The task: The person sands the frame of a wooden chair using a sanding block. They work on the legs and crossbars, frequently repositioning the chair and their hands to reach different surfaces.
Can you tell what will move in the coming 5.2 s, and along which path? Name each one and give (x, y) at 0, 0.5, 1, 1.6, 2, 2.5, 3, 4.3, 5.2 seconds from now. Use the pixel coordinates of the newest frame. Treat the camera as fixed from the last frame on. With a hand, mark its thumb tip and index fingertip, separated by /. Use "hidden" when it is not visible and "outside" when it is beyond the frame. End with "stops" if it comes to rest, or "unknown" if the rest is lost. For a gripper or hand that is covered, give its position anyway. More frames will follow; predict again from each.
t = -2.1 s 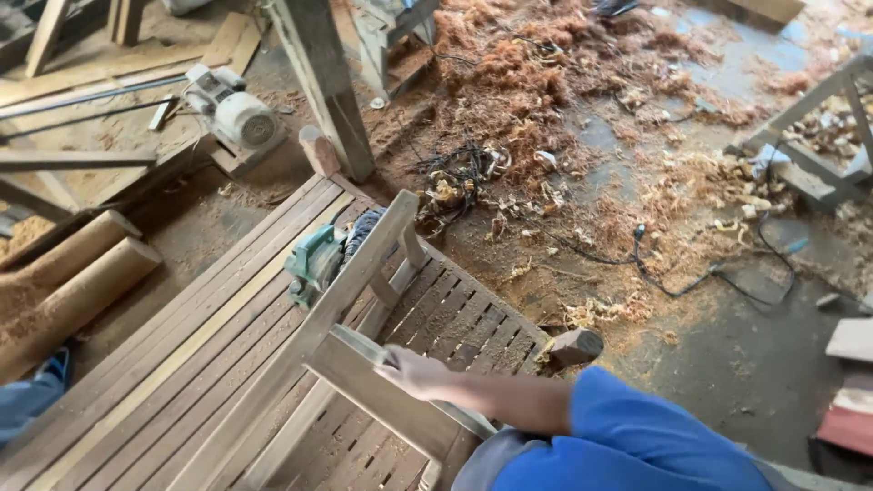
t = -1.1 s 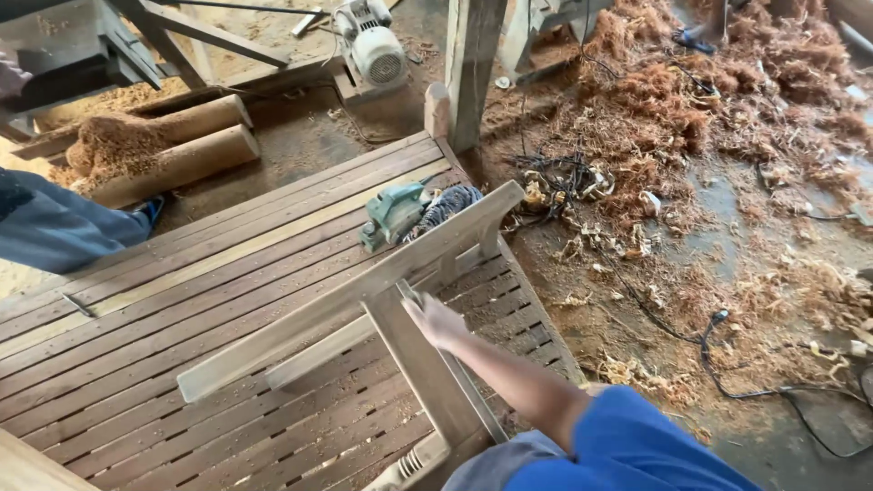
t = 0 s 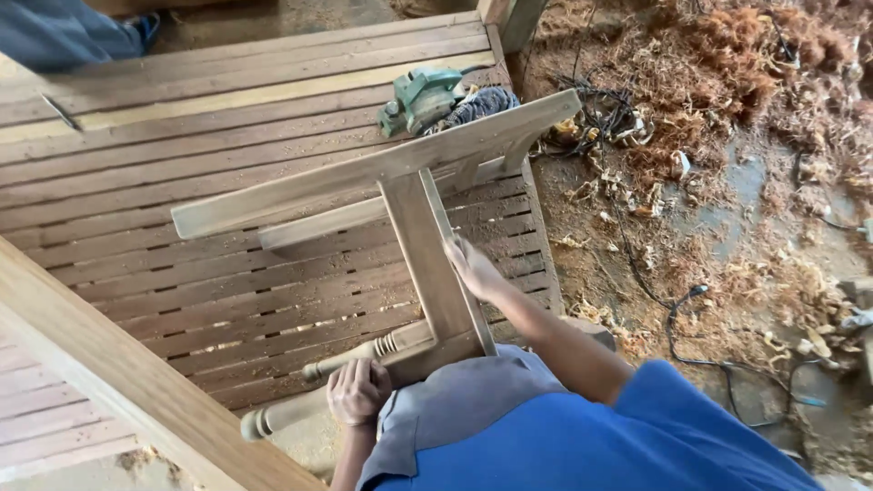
small brown sanding block: (456, 243) (430, 179) (484, 319) (469, 291) (436, 190) (479, 317) (454, 235) (441, 204) (442, 217)
left hand: (369, 360)/(372, 373) (370, 362)/(373, 373) (375, 361)/(373, 369) (372, 363)/(370, 373) (369, 362)/(370, 371) (380, 351)/(372, 358) (367, 353)/(357, 359) (356, 365)/(357, 379) (348, 364)/(356, 366)
right hand: (448, 241)/(446, 244) (423, 174)/(425, 192) (481, 319)/(478, 299) (462, 294)/(467, 274) (429, 190)/(435, 197) (473, 314)/(475, 295) (449, 242)/(444, 238) (438, 201)/(442, 204) (434, 214)/(436, 233)

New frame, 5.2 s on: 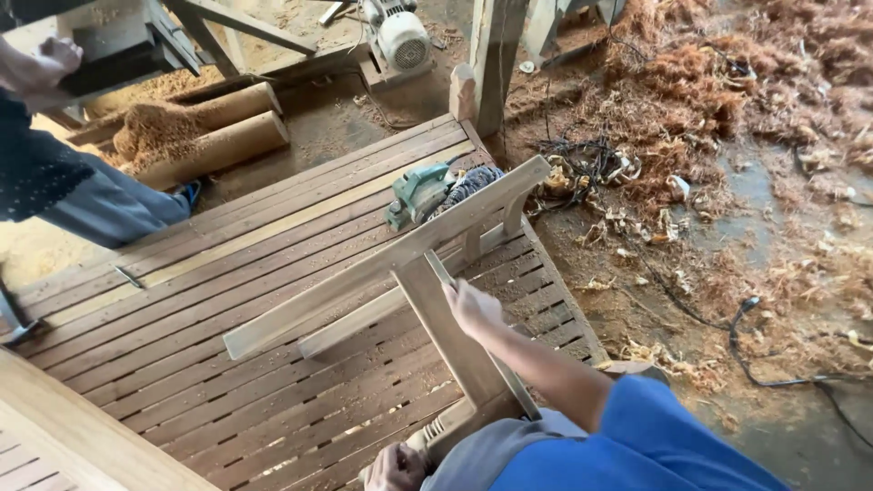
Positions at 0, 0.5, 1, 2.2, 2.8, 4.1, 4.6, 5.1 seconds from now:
small brown sanding block: (453, 286) (497, 351) (430, 257) (489, 340) (468, 322) (523, 382) (451, 292) (470, 313)
right hand: (445, 285)/(451, 302) (488, 353)/(486, 340) (427, 260)/(437, 270) (482, 346)/(483, 320) (466, 329)/(471, 310) (517, 382)/(526, 375) (451, 298)/(449, 292) (471, 326)/(475, 302)

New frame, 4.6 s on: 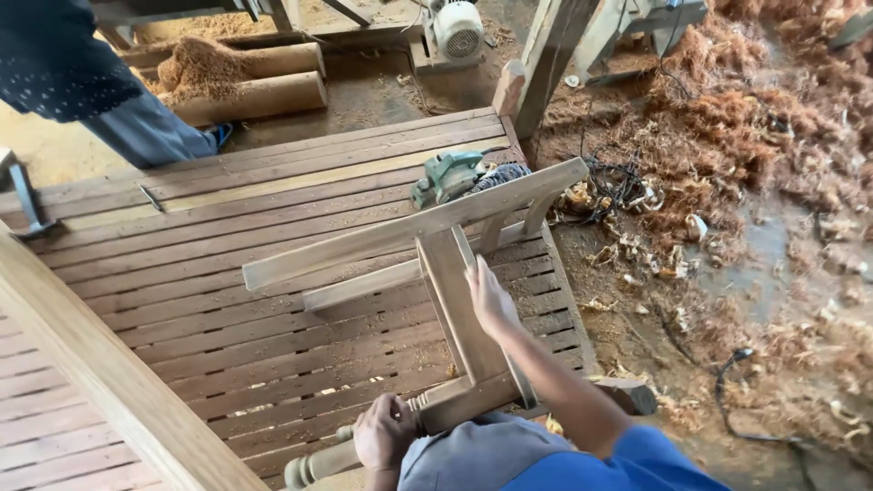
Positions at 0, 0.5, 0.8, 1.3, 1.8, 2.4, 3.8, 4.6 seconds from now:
small brown sanding block: (475, 269) (486, 294) (512, 359) (484, 291) (468, 246) (488, 300) (501, 325) (480, 276)
right hand: (474, 274)/(471, 269) (485, 306)/(493, 286) (508, 370)/(510, 339) (483, 308)/(489, 280) (464, 258)/(475, 239) (484, 310)/(493, 287) (498, 340)/(506, 311) (476, 288)/(485, 263)

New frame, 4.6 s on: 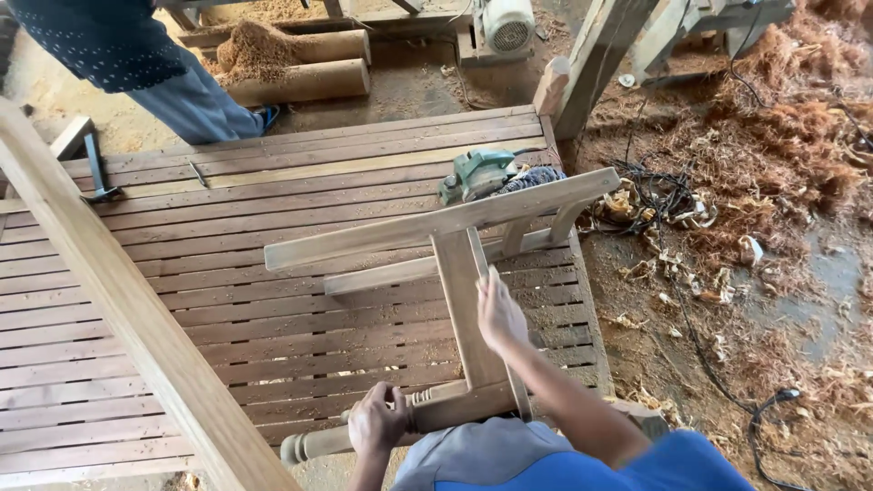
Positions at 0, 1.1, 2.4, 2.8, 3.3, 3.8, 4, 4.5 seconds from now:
wooden chair: (462, 286) (462, 282) (478, 301) (462, 276) (462, 287) stops
small brown sanding block: (487, 280) (483, 259) (570, 406) (590, 379) (487, 252) (482, 233) (490, 261) (483, 257)
left hand: (395, 391)/(394, 400) (397, 389)/(397, 394) (472, 253)/(462, 240) (512, 294)/(502, 258) (399, 398)/(407, 390) (377, 387)/(380, 380) stops
right hand: (481, 292)/(494, 267) (479, 271)/(490, 254) (563, 409)/(559, 410) (590, 377)/(586, 377) (474, 244)/(480, 264) (464, 234)/(476, 251) (468, 259)/(486, 262) (463, 267)/(487, 251)

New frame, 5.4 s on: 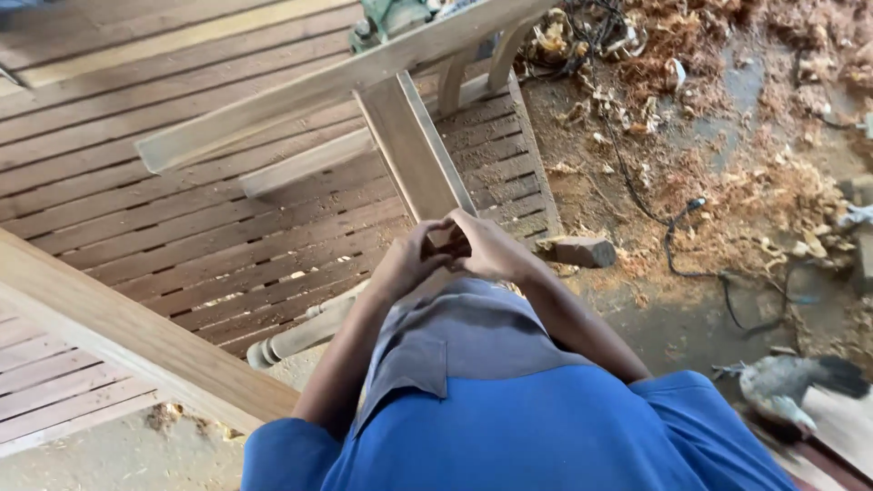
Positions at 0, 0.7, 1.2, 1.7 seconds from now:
wooden chair: (404, 142) (406, 125) (409, 120) (412, 127)
small brown sanding block: (445, 241) (418, 202) (361, 92) (367, 119)
left hand: (456, 263)/(446, 225) (400, 189)/(401, 189) (377, 88)/(361, 109) (384, 104)/(370, 134)
right hand: (447, 266)/(444, 224) (456, 193)/(449, 180) (448, 181)/(449, 162) (447, 182)/(451, 162)

